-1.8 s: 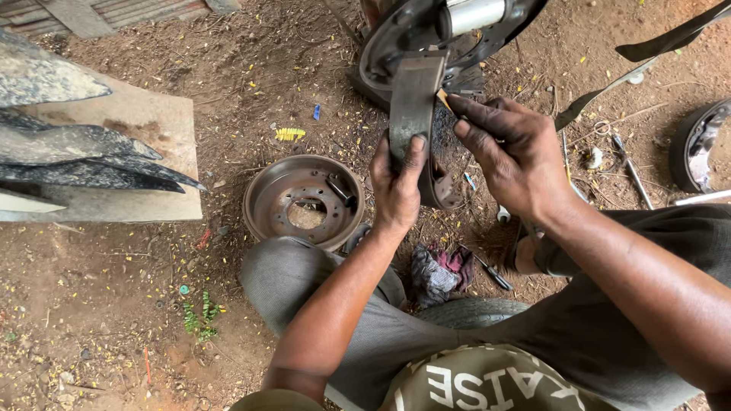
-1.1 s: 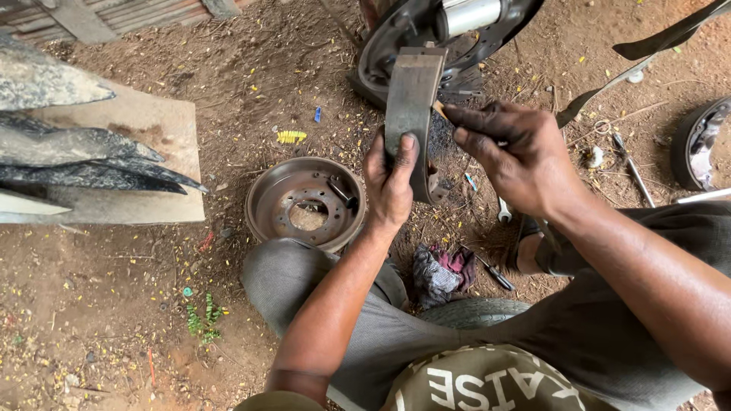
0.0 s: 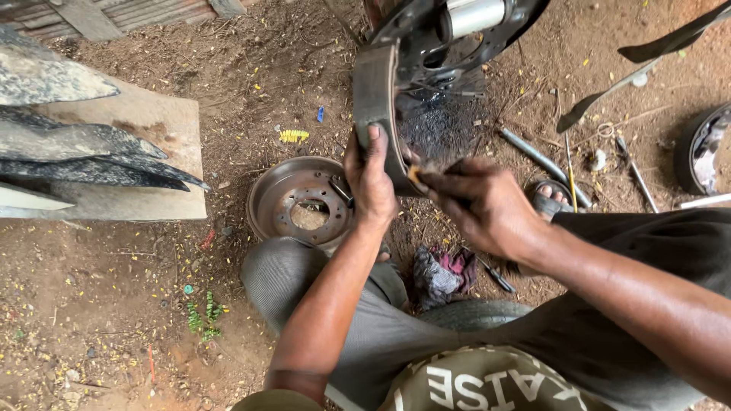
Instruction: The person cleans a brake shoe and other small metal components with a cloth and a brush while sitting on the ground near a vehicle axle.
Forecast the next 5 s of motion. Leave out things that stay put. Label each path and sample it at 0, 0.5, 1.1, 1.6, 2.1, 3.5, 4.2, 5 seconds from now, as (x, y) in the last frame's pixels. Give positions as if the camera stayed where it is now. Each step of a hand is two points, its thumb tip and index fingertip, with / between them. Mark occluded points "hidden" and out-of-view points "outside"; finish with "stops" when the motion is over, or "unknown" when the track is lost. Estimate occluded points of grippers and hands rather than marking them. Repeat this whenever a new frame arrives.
curved brake shoe: (378, 114) (391, 114) (399, 115) (388, 130) (411, 122) (410, 137) (398, 128) (426, 117)
small brush with yellow tip: (419, 178) (445, 110) (429, 135) (437, 154) (424, 147) (353, 328) (491, 220) (451, 74)
left hand: (376, 132)/(386, 122) (380, 134)/(388, 120) (393, 144)/(402, 134) (373, 139)/(401, 116) (408, 148)/(430, 130) (411, 135)/(400, 118) (408, 130)/(394, 110) (422, 127)/(418, 91)
right hand: (443, 197)/(420, 173) (458, 144)/(451, 114) (447, 168)/(438, 139) (452, 183)/(450, 155) (437, 182)/(436, 152) (408, 344)/(384, 311) (527, 180)/(535, 138) (461, 105)/(458, 75)

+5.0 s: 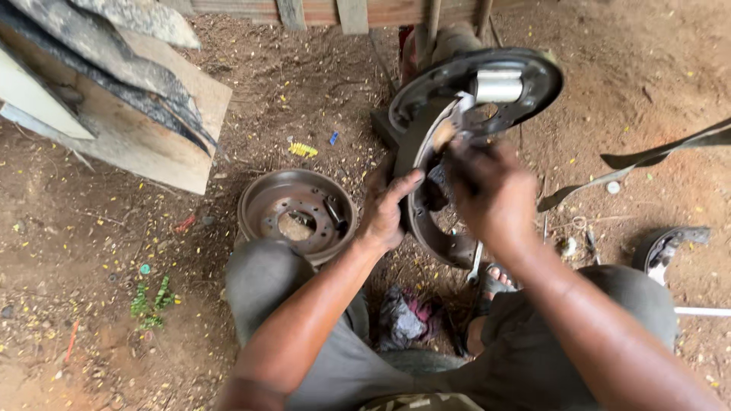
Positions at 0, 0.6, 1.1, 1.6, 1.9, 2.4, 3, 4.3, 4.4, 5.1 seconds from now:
curved brake shoe: (420, 171) (412, 199) (435, 183) (462, 203) (531, 242) (588, 252) (572, 269) (594, 259) stops
small brush with yellow tip: (450, 142) (443, 215) (465, 203) (493, 195) (554, 228) hidden hidden hidden hidden hidden
grey striped cloth: (400, 321) (400, 321) (400, 321) (400, 321) (400, 321) (400, 321) (426, 332) (472, 200) (500, 189) (501, 160)
left hand: (416, 178)/(418, 149) (407, 189)/(412, 181) (428, 204)/(413, 171) (436, 199)/(432, 190) (432, 178)/(431, 170) (476, 203)/(471, 186) (405, 349)/(400, 342) (458, 206)/(442, 159) (474, 206)/(454, 153) (416, 145)/(419, 141)
right hand: (452, 169)/(455, 144) (417, 259)/(447, 219) (450, 232)/(469, 194) (479, 214)/(479, 198) (537, 240)/(535, 231) (593, 248)/(593, 261) (580, 265)/(590, 278) (513, 135)/(505, 151) (538, 123)/(530, 150) (694, 68)/(688, 72)

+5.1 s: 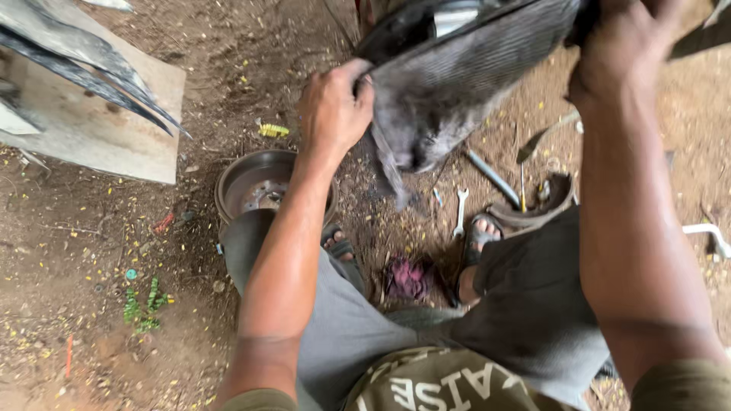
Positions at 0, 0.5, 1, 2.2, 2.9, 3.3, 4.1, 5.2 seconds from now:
grey striped cloth: (451, 91) (420, 157) (552, 138) (533, 183) (512, 165) (524, 192) stops
flat metal brake lever: hidden hidden hidden outside (448, 136) (480, 143) (451, 140) (435, 141)
left hand: (369, 94)/(373, 90) (436, 194)/(440, 177) (329, 58)/(332, 53) outside (432, 163)/(434, 164) (458, 156)/(460, 125) (441, 161)/(437, 144) (414, 145)/(417, 117)
right hand: outside (463, 96)/(462, 100) (443, 75)/(441, 80) (483, 112)/(479, 118) (490, 114)/(485, 120) (481, 125)/(478, 130) (483, 134)/(480, 139) (480, 138)/(480, 142)

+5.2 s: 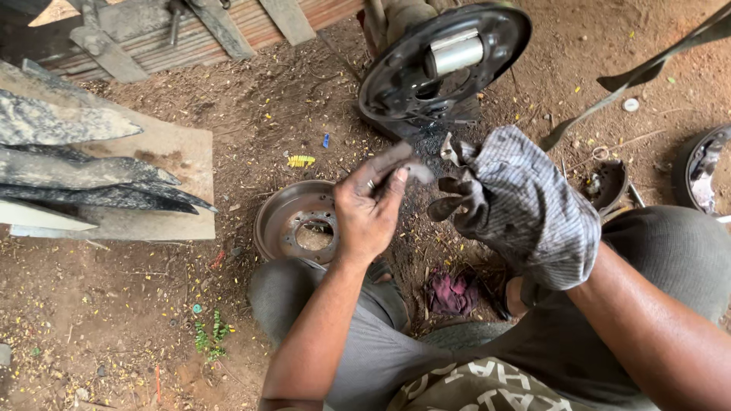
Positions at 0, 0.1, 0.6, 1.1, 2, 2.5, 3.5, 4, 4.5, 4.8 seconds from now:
grey striped cloth: (528, 205) (521, 207) (515, 212) (528, 194) (512, 210) (517, 206) (472, 219) (474, 219) (494, 222) (479, 222)
flat metal brake lever: (418, 171) (418, 182) (428, 174) (426, 176) (445, 209) (471, 227) (460, 143) (456, 148) (449, 186) (462, 167)
left hand: (403, 174)/(401, 148) (407, 173)/(411, 157) (426, 184)/(420, 154) (409, 182)/(409, 162) (448, 202)/(439, 185) (471, 217)/(461, 197) (441, 198)/(435, 179) (437, 200)/(433, 181) (445, 202)/(432, 186) (454, 205)/(450, 191)
right hand: (459, 164)/(465, 163) (456, 165)/(461, 165) (450, 172)/(457, 170) (444, 164)/(460, 160) (470, 178)/(471, 154) (497, 154)/(499, 137) (452, 176)/(446, 169) (451, 183)/(449, 180) (471, 161)/(460, 154) (470, 168)/(463, 173)

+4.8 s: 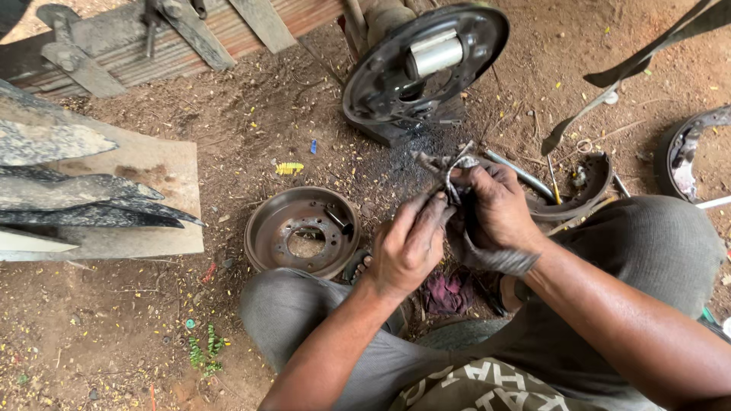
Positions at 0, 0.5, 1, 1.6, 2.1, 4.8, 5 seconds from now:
grey striped cloth: (471, 223) (461, 201) (463, 202) (466, 195) (460, 177) (505, 176) (487, 187)
flat metal brake lever: (452, 169) (459, 170) (423, 157) (439, 166) (408, 170) hidden hidden
left hand: (446, 207)/(442, 193) (453, 206)/(442, 191) (410, 186)/(401, 170) (426, 199)/(422, 187) (414, 193)/(417, 184) unknown
right hand: (460, 169)/(453, 174) (478, 161)/(465, 168) (463, 158)/(450, 161) (468, 161)/(466, 157) (492, 167)/(475, 155) (510, 135)/(498, 146) (490, 141)/(482, 142)

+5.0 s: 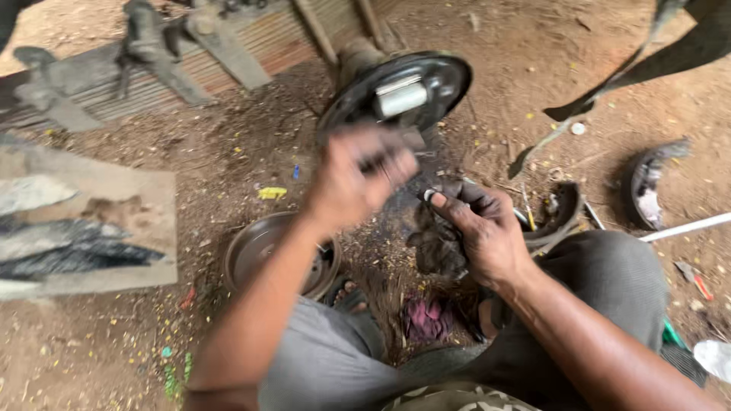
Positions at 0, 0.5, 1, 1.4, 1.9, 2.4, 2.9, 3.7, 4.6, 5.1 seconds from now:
grey striped cloth: (440, 242) (429, 270) (397, 263) (474, 197) (429, 211) (420, 236) (434, 215) (423, 218) (414, 228) (425, 228)
small metal adjuster rod: (394, 148) (400, 226) (394, 225) (343, 200) (392, 214) hidden hidden (385, 191) (379, 208) (383, 209)
left hand: (406, 151)/(410, 141) (406, 246)/(408, 223) (392, 225)/(393, 217) (365, 193)/(364, 185) (395, 218)/(398, 202) (401, 224)/(401, 211) (407, 243)/(413, 220) (396, 213)/(402, 209) (394, 211)/(395, 213) (399, 218)/(399, 217)
right hand: (442, 198)/(435, 199) (414, 229)/(405, 229) (411, 234)/(410, 214) (504, 183)/(482, 163) (418, 217)/(411, 201) (422, 208)/(417, 212) (433, 199)/(431, 209) (417, 215)/(414, 212) (421, 220)/(415, 211) (433, 222)/(437, 204)

